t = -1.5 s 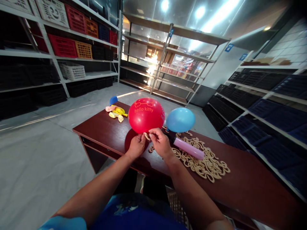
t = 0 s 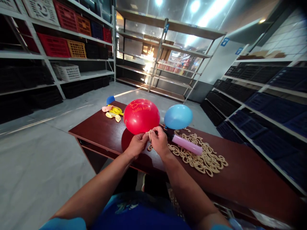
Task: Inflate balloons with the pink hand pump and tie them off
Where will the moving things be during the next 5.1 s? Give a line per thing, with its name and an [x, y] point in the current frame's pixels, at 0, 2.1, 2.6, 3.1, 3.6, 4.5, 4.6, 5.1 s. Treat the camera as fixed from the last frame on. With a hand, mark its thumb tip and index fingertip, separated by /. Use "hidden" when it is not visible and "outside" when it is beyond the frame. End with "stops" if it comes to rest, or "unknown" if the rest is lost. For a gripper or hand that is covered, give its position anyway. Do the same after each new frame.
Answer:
pink hand pump: [185, 144] [182, 143] [169, 144] [158, 149] [158, 149] [159, 148] [158, 148] [155, 145]
red Hello Kitty balloon: [141, 116] [171, 113] hidden hidden hidden hidden hidden hidden
pale yellow balloon: [118, 118] [127, 125] [124, 132] [128, 133] [128, 134] [128, 134] [128, 135] [128, 129]
beige plastic hook clip: [149, 134] [178, 120] hidden hidden hidden hidden hidden hidden
left hand: [150, 134]/[150, 139] [124, 126]/[125, 124] [120, 125]/[116, 121] [127, 133]/[129, 133] [128, 134]/[129, 133] [128, 134]/[129, 134] [129, 134]/[130, 134] [128, 132]/[129, 127]
right hand: [151, 131]/[152, 132] [188, 149]/[191, 144] [176, 155]/[177, 147] [169, 159]/[169, 147] [169, 158]/[169, 147] [169, 157]/[168, 146] [168, 156]/[168, 146] [164, 153]/[164, 145]

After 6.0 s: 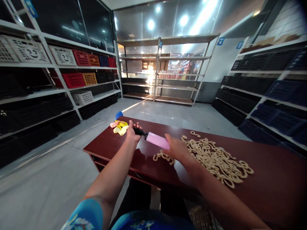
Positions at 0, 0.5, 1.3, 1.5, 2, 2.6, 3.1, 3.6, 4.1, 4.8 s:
pink hand pump: [156, 140] [159, 132] [162, 130] [162, 134] [163, 132] [163, 133] stops
pale yellow balloon: [123, 130] [117, 104] [113, 99] [125, 111] [116, 106] [113, 106] [110, 107] [118, 107] [124, 116] [120, 110]
left hand: [132, 121]/[134, 126] [131, 106]/[131, 110] [131, 100]/[130, 105] [141, 111]/[142, 117] [134, 105]/[134, 111] [133, 109]/[133, 114] [132, 109]/[130, 113] [139, 113]/[137, 118] [144, 117]/[143, 123] [142, 114]/[141, 120]
right hand: [165, 150]/[166, 140] [167, 144]/[170, 137] [171, 141]/[172, 136] [169, 142]/[171, 137] [171, 141]/[172, 137] [172, 142]/[172, 138] [172, 142]/[172, 137] [171, 143]/[171, 137] [169, 145]/[169, 139] [171, 144]/[171, 138]

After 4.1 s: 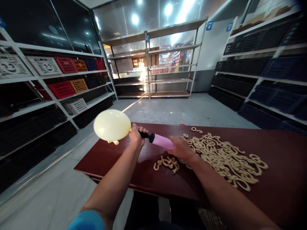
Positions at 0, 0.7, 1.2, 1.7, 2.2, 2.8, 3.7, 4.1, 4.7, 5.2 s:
pale yellow balloon: [112, 125] [105, 119] [111, 127] [108, 125] [101, 125] [98, 126] [98, 116] [109, 126] [107, 129] [105, 137]
left hand: [136, 123]/[136, 129] [133, 119]/[133, 126] [138, 123]/[138, 130] [135, 122]/[136, 129] [132, 123]/[131, 129] [130, 120]/[130, 126] [130, 122]/[129, 128] [137, 126]/[137, 132] [137, 126]/[137, 132] [135, 130]/[135, 135]

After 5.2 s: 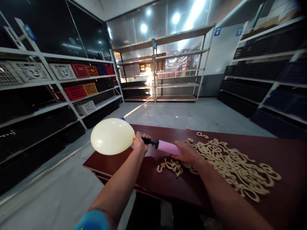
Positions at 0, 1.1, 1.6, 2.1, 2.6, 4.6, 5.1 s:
pink hand pump: [164, 146] [210, 166] stops
pale yellow balloon: [113, 136] [146, 121] [173, 119] [148, 132] [146, 131] [152, 117] [151, 126]
beige plastic hook clip: hidden hidden hidden [174, 157] [166, 149] hidden [144, 149]
left hand: [140, 131]/[140, 136] [165, 151]/[164, 154] [154, 145]/[157, 154] [144, 145]/[143, 148] [149, 144]/[151, 145] [144, 145]/[140, 149] [146, 147]/[148, 153]
right hand: [174, 155]/[175, 147] [156, 154]/[154, 148] [161, 140]/[156, 142] [171, 161]/[171, 161] [170, 149]/[172, 150] unknown

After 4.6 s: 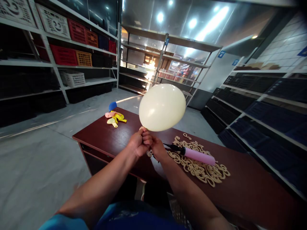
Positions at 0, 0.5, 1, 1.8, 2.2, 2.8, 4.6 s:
pink hand pump: [196, 155] [196, 155] [196, 155] [196, 155] [196, 155] [196, 155] [166, 139]
pale yellow balloon: [162, 107] [157, 116] [144, 116] [144, 113] [144, 114] [143, 118] hidden
beige plastic hook clip: hidden [145, 134] [147, 136] [149, 138] [149, 139] [154, 140] hidden
left hand: [148, 130]/[144, 132] [145, 133]/[146, 138] [149, 136]/[148, 142] [149, 135]/[148, 142] [150, 136]/[148, 142] [157, 144]/[151, 149] unknown

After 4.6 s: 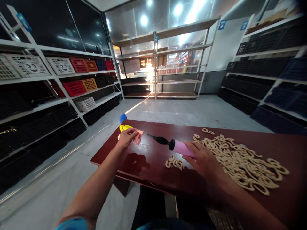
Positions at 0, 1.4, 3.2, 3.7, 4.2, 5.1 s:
pink hand pump: [180, 147] [181, 165] [191, 134] [193, 137] [182, 139] [183, 143]
peach balloon: hidden [143, 159] [165, 108] [171, 117] [159, 119] [139, 122]
right hand: [186, 155]/[184, 143] [186, 169]/[184, 155] [184, 144]/[187, 137] [185, 147]/[186, 140] [184, 147]/[185, 141] [183, 150]/[184, 144]

